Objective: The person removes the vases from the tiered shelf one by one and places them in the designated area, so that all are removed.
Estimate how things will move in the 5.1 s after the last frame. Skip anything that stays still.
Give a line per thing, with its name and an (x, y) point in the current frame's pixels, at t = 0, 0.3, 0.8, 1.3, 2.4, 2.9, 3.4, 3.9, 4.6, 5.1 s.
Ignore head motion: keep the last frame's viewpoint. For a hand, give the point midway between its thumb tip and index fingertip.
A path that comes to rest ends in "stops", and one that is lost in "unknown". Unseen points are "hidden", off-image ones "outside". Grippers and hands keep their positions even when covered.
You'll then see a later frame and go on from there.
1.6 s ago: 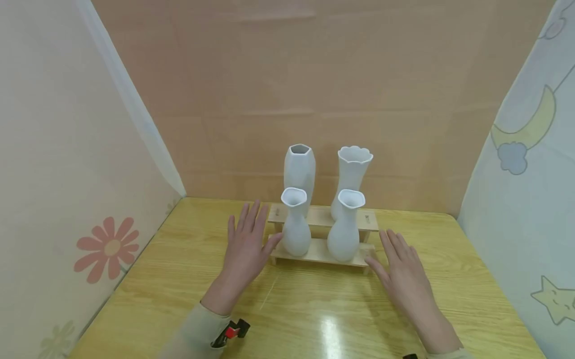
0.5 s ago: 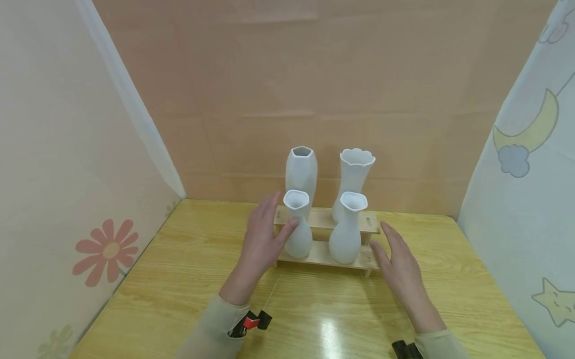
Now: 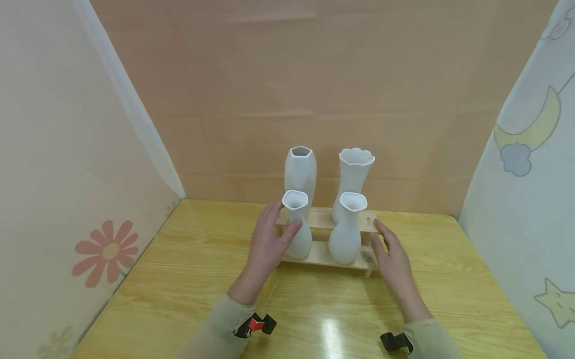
small white bulb vase: (297, 227) (298, 228) (298, 228) (299, 228) (299, 227) (298, 227) (286, 223) (268, 217) (246, 210) (244, 212)
left hand: (298, 210) (299, 211) (302, 215) (302, 216) (303, 217) (303, 217) (288, 209) (269, 203) (245, 196) (245, 200)
right hand: (381, 228) (379, 225) (378, 225) (383, 227) (377, 250) stops

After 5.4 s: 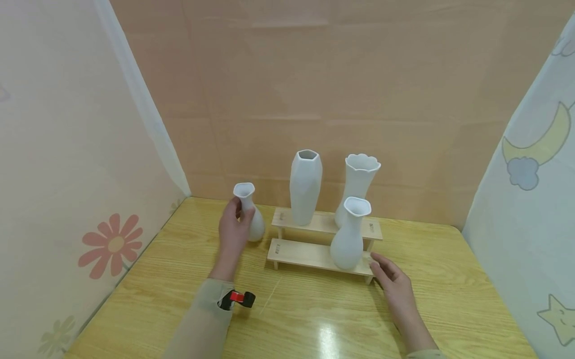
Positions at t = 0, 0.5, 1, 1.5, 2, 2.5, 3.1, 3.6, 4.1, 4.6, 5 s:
left hand: (250, 204) (252, 207) (253, 206) (243, 192) (268, 189) (330, 209) (351, 227) (357, 231) (357, 224) (363, 223) (363, 223)

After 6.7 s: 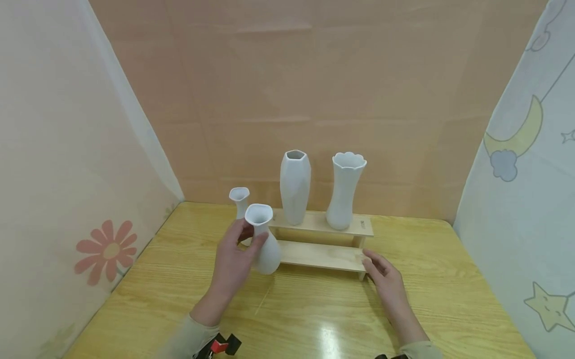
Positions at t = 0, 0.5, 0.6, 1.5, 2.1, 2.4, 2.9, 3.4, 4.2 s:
small white bulb vase: (264, 241) (236, 238) (232, 236) (218, 223) (221, 218) stops
left hand: (267, 232) (236, 227) (231, 226) (215, 211) (218, 206) (218, 203) (217, 204) (218, 203) (198, 196)

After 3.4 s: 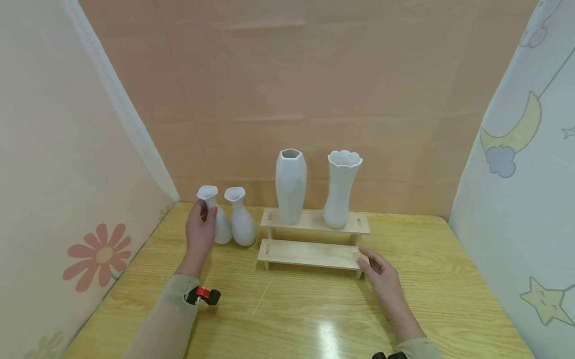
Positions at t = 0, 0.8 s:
left hand: (213, 204) (193, 198)

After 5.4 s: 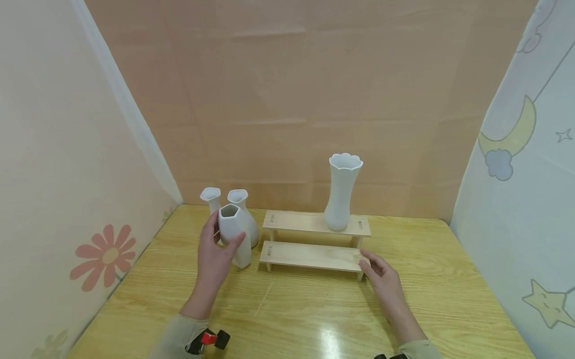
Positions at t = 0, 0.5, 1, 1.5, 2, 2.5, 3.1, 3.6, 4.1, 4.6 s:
left hand: (234, 223) (233, 223) (233, 223) (233, 223) (231, 224) (226, 209) (274, 201) (305, 199) (337, 185) (343, 179)

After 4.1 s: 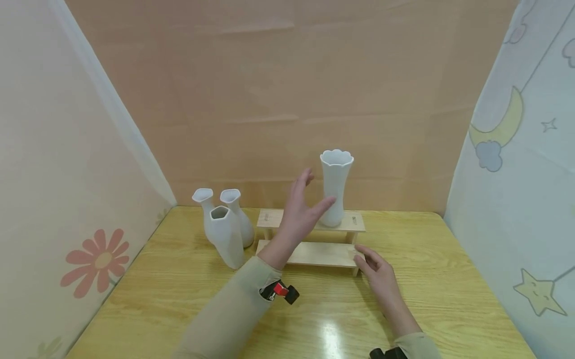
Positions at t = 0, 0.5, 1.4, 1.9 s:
left hand: (328, 182) (335, 176) (342, 178) unknown

